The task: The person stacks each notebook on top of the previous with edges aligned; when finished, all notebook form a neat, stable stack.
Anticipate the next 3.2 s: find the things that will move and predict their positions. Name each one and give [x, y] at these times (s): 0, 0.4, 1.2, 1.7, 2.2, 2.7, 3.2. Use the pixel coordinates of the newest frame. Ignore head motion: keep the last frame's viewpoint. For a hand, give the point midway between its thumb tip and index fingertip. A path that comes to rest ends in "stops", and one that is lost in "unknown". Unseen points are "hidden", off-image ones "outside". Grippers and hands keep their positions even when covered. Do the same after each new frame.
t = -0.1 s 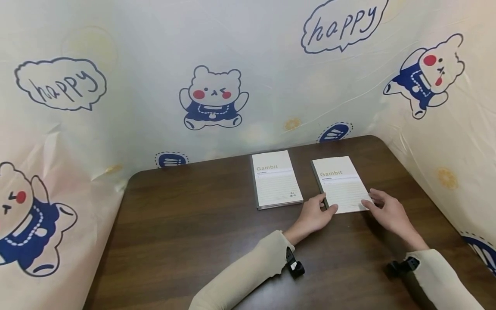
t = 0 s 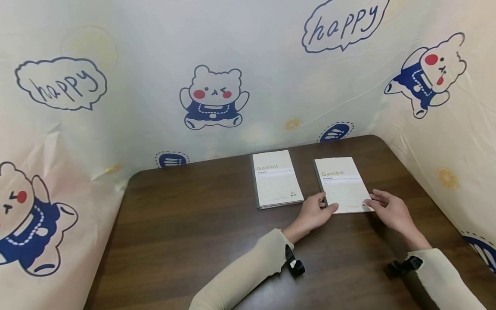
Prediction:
white Gambit notebook with gray spine: [343, 185] [348, 189] [339, 185] [310, 174] [284, 174] [275, 175] [276, 177]
left hand: [325, 198] [322, 196] [309, 193] [281, 187] [258, 189] [249, 191] [249, 192]
right hand: [363, 196] [366, 202] [353, 199] [324, 186] [298, 183] [289, 183] [289, 185]

